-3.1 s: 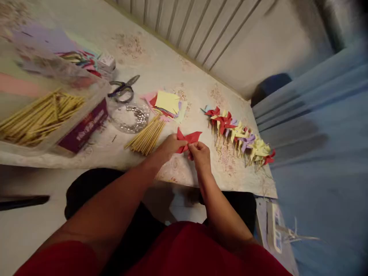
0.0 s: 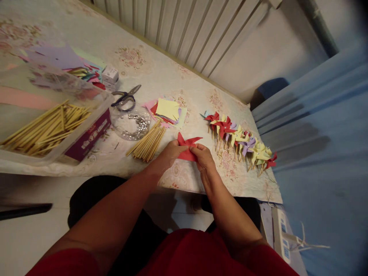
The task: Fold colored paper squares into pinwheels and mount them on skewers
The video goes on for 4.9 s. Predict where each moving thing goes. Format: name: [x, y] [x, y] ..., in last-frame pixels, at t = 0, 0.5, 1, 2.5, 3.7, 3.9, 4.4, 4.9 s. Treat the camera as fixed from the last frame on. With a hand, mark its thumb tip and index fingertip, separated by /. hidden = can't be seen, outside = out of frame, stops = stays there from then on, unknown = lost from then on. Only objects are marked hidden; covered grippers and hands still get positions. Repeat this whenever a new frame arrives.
right hand: [190, 147]/[192, 149] [202, 144]/[202, 145] [192, 143]/[192, 147] [204, 148]/[204, 147] [200, 157]/[198, 156] [198, 158]/[197, 156] [195, 158]/[194, 153] [194, 157]/[193, 151]

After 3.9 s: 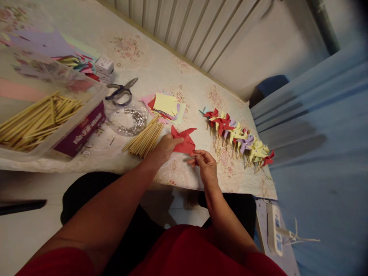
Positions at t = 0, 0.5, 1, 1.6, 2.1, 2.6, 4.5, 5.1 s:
left hand: [185, 140]/[183, 139] [185, 141]/[185, 139] [185, 141]/[185, 141] [188, 144]/[185, 147] [189, 143]/[185, 147] unknown
right hand: [196, 155]/[195, 153] [193, 155]/[192, 150] [192, 154]/[191, 148] [188, 147]/[188, 147] [188, 146]/[187, 149] stops

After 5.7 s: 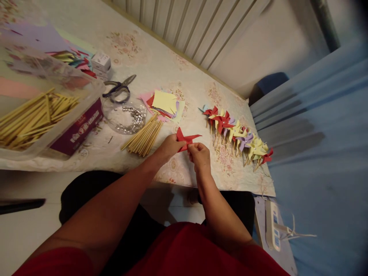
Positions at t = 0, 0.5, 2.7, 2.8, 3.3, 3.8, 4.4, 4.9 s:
red paper pinwheel: [186, 140] [188, 142] hidden hidden hidden hidden [183, 152] [199, 169]
silver thumbtack: hidden hidden hidden hidden [118, 110] [171, 116] hidden hidden

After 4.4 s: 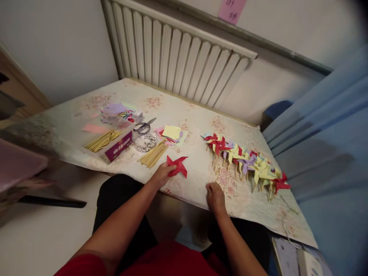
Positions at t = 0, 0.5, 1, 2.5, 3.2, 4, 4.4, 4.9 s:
red paper pinwheel: [177, 166] [186, 178] [186, 179] [191, 187] stops
left hand: [178, 167]/[178, 164] [187, 179]/[185, 178] [189, 181]/[187, 177] [193, 189]/[192, 182] [196, 193]/[194, 187] [197, 193]/[196, 187] [196, 192]/[196, 185] [192, 191]/[193, 188]
right hand: [209, 187]/[207, 190] [211, 188]/[209, 189] [212, 187]/[210, 188] [215, 186]/[213, 187] [200, 194]/[198, 196] [199, 195]/[196, 197] [198, 194]/[196, 197] [197, 192]/[195, 197]

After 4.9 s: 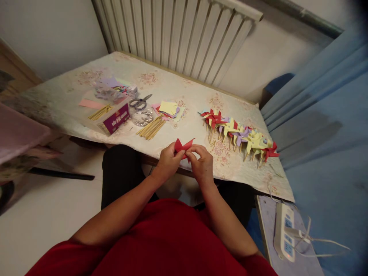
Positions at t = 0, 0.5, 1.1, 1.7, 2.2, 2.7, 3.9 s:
red paper pinwheel: [183, 148] [183, 149] [185, 151] [186, 151] [186, 152] [188, 153] [185, 155]
left hand: [184, 151]/[185, 150] [183, 152]/[184, 150] [185, 154]/[186, 150] [187, 153]/[187, 148] [187, 155]/[187, 149] [189, 157]/[189, 150] [188, 158]/[188, 155]
right hand: [189, 151]/[187, 155] [186, 152]/[188, 150] [187, 155]/[191, 149] [187, 154]/[190, 154] [187, 156]/[189, 156] [188, 155]/[191, 156] [185, 157]/[187, 158]

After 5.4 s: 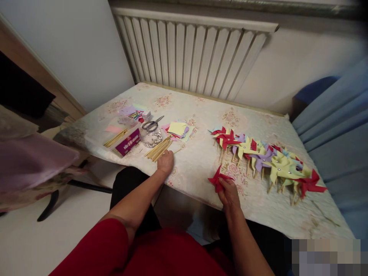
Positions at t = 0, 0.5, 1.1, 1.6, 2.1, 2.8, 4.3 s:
bamboo skewer: [171, 153] [177, 167] [177, 179] [176, 181] [174, 179] [170, 177] [167, 185]
left hand: [169, 156]/[170, 156] [176, 169]/[179, 169] [180, 172]/[179, 178] [181, 178]/[180, 177] [180, 175]/[179, 177] [178, 175]/[181, 167] [178, 175]/[174, 176]

